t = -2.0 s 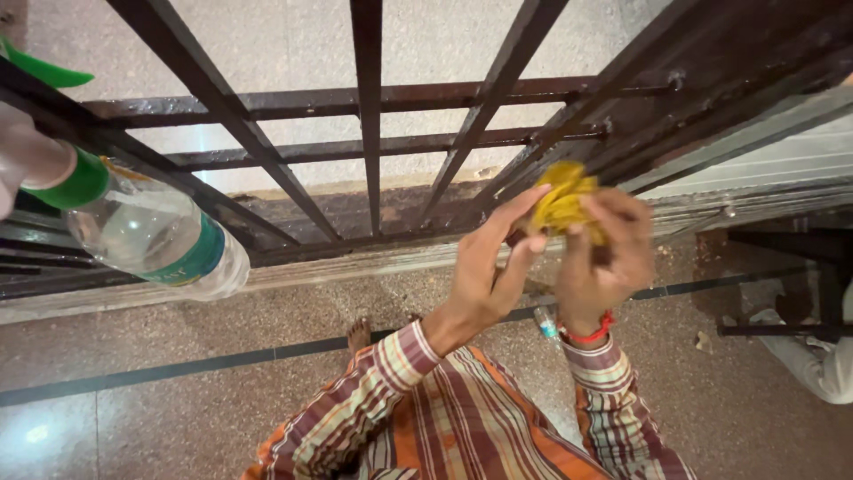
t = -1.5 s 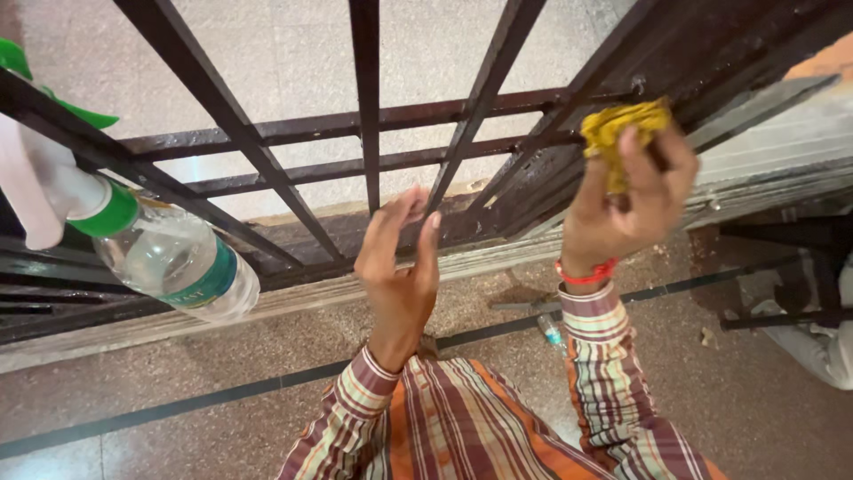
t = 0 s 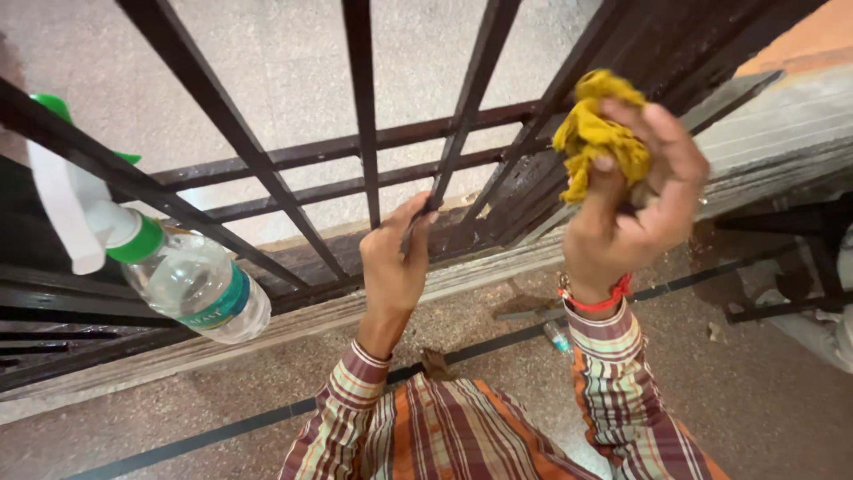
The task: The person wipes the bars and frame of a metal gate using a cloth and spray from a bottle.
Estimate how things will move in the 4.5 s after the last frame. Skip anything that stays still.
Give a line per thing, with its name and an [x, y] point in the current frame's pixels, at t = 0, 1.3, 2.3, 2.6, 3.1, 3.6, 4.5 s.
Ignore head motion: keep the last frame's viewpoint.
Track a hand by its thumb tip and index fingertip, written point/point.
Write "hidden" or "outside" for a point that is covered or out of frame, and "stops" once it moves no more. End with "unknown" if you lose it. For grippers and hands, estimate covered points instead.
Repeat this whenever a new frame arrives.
yellow cloth: [600, 136] [577, 151] [469, 165] [478, 163] [436, 169] [428, 184] [492, 194]
left hand: [427, 217]/[423, 192] [411, 231]/[413, 214] [390, 213]/[389, 198] [390, 214]/[389, 196] [388, 212]/[384, 190] [376, 216]/[372, 193] [385, 213]/[382, 197]
right hand: [612, 133]/[644, 96] [566, 171]/[578, 154] [476, 177]/[483, 144] [486, 185]/[486, 161] [423, 200]/[406, 179] [422, 214]/[411, 197] [520, 183]/[514, 165]

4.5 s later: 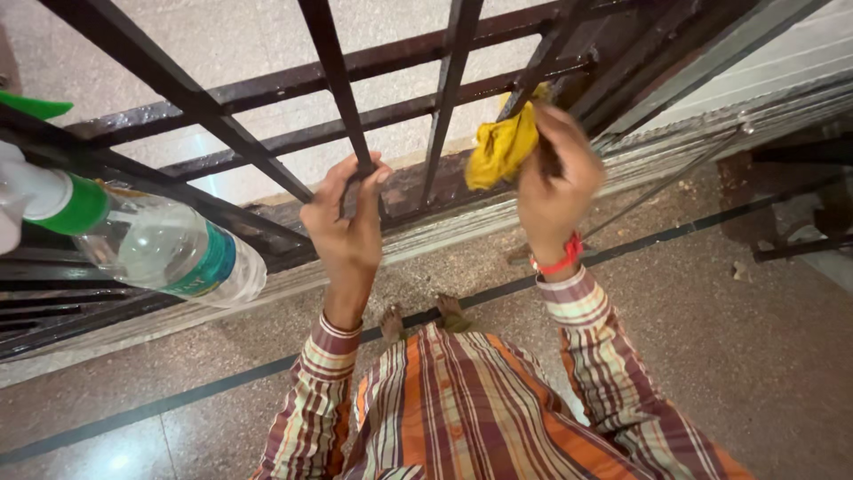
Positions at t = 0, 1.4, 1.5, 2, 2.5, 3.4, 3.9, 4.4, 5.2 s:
yellow cloth: [507, 144] [461, 203] [465, 205] [440, 210] [498, 206] [507, 218] [470, 231] [529, 177] [521, 157]
left hand: [379, 171]/[375, 152] [369, 168]/[364, 151] [370, 167]/[365, 150] [371, 171]/[367, 153] [365, 167]/[358, 151] [377, 205]/[368, 190] [454, 239]/[457, 220] [447, 244]/[445, 225] [395, 181]/[391, 150]
right hand: [540, 131]/[533, 109] [478, 207]/[476, 189] [477, 215]/[477, 196] [441, 214]/[428, 196] [486, 211]/[495, 202] [563, 210]/[570, 218] [489, 234]/[482, 212] [541, 187]/[549, 176] [536, 156]/[543, 135]

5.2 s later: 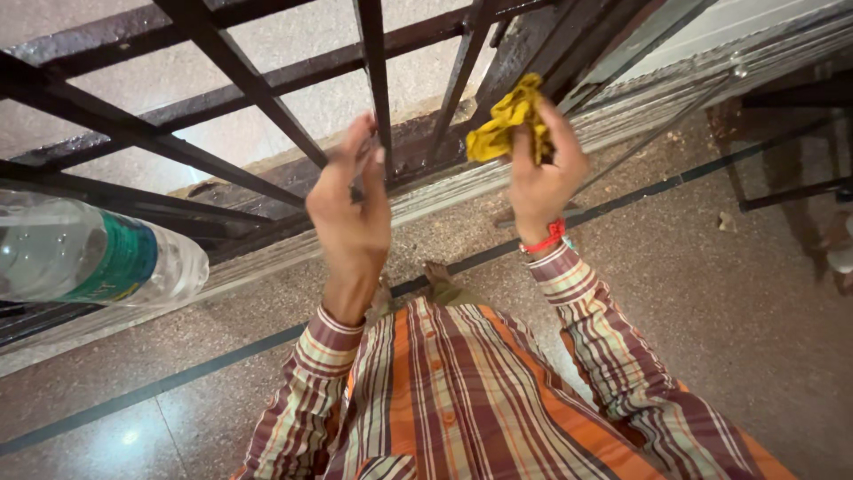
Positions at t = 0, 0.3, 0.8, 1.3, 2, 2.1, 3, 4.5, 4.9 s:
yellow cloth: [512, 124] [525, 114] [510, 128] [457, 152] [461, 153] [462, 156] [472, 182] [455, 150] [459, 157]
left hand: [375, 155]/[368, 121] [395, 145]/[386, 119] [402, 137]/[391, 115] [374, 154]/[364, 133] [371, 149]/[356, 127] [370, 149]/[357, 127] [366, 150]/[354, 129] [365, 156]/[357, 135] [366, 159]/[360, 138]
right hand: [527, 122]/[535, 99] [523, 124]/[539, 89] [518, 124]/[529, 98] [473, 167]/[473, 141] [473, 155]/[474, 145] [472, 156]/[471, 144] [475, 193]/[485, 169] [459, 162]/[468, 134] [456, 170]/[456, 145]

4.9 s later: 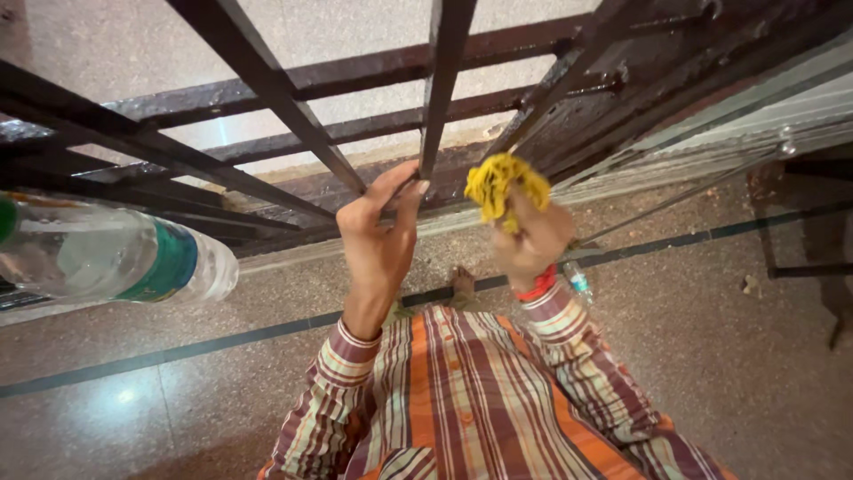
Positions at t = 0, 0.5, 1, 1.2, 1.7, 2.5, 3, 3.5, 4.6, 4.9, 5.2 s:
yellow cloth: [505, 188] [497, 178] [514, 166] [495, 174] [505, 175] [475, 183] [461, 187] [463, 181] [449, 201] [476, 208] [464, 200]
left hand: [417, 182]/[413, 160] [416, 180]/[410, 158] [416, 179]/[414, 158] [419, 176]/[415, 157] [419, 179]/[414, 156] [404, 197]/[397, 178] [391, 179]/[377, 150] [384, 178]/[376, 150] [381, 181]/[370, 160] stops
right hand: [500, 200]/[504, 176] [514, 190]/[502, 159] [526, 184]/[521, 146] [508, 183]/[492, 162] [505, 178]/[506, 151] [468, 199]/[477, 170] [461, 186]/[470, 160] [452, 204]/[444, 183] [452, 211]/[448, 181] [475, 215]/[469, 190] [462, 214]/[450, 183]

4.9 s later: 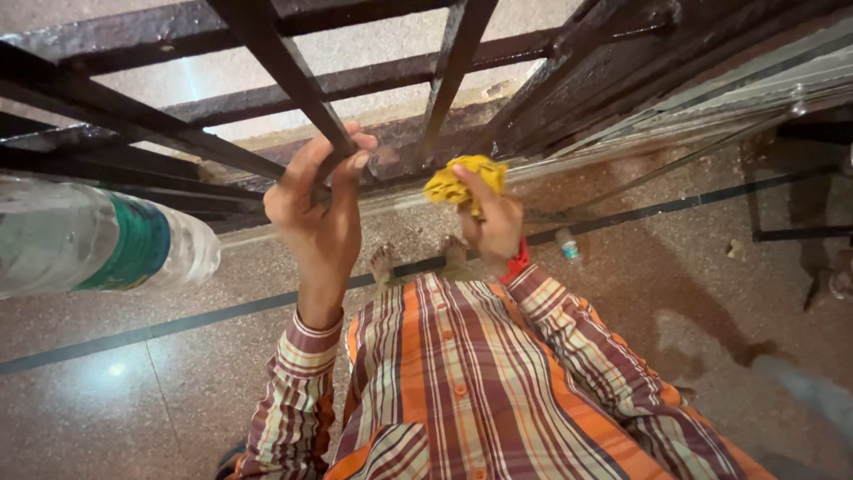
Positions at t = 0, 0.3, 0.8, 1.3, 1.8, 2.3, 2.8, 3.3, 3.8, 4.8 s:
yellow cloth: [464, 181] [451, 173] [439, 177] [449, 165] [451, 164] [453, 179] [415, 181] [423, 191] [351, 158] [398, 144]
clear spray bottle with green and white trigger: [60, 239] [60, 239] [60, 239] [60, 239] [60, 239] [60, 239] [60, 239] [60, 239] [60, 239] [130, 296]
left hand: [361, 152]/[341, 128] [360, 150]/[344, 125] [356, 153]/[347, 126] [359, 158]/[350, 130] [371, 159]/[363, 130] [373, 157]/[364, 126] [371, 176]/[358, 149] [342, 200]/[301, 178] [316, 228]/[299, 228] [313, 348]/[133, 265]
right hand: [462, 189]/[456, 162] [449, 188]/[436, 154] [434, 185]/[432, 165] [439, 174]/[436, 165] [445, 177]/[438, 164] [450, 192]/[444, 177] [402, 204]/[402, 165] [420, 206]/[415, 185] [355, 179]/[338, 158] [378, 162]/[379, 141]

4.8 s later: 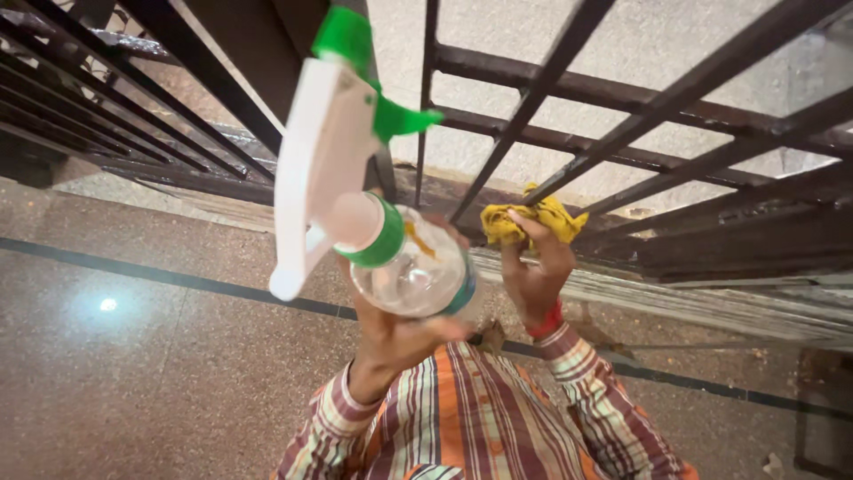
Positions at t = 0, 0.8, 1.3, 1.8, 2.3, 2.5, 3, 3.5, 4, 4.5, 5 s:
yellow cloth: [532, 220] [495, 198] [494, 180] [495, 180] [472, 256] [479, 282] [509, 323] [518, 327] [567, 217] [489, 277] [495, 265]
clear spray bottle with green and white trigger: [389, 240] [400, 319] [412, 324] [423, 332] [393, 282] [390, 276] [390, 296] [393, 301] [407, 322] [434, 324] [517, 329]
left hand: [465, 338]/[371, 220] [445, 354]/[417, 294] [445, 356]/[394, 250] [446, 360]/[439, 271] [439, 296]/[418, 207] [441, 288]/[413, 201] [433, 304]/[413, 243] [424, 308]/[405, 251] [445, 320]/[437, 267] [473, 324]/[480, 266] [526, 346]/[561, 298]
right hand: [507, 226]/[518, 211] [480, 216]/[481, 185] [473, 201]/[476, 176] [486, 200]/[478, 169] [458, 272]/[456, 250] [468, 293]/[465, 276] [503, 317]/[506, 307] [506, 324]/[512, 313] [530, 229]/[555, 197] [469, 285]/[475, 283] [484, 304]/[483, 283]

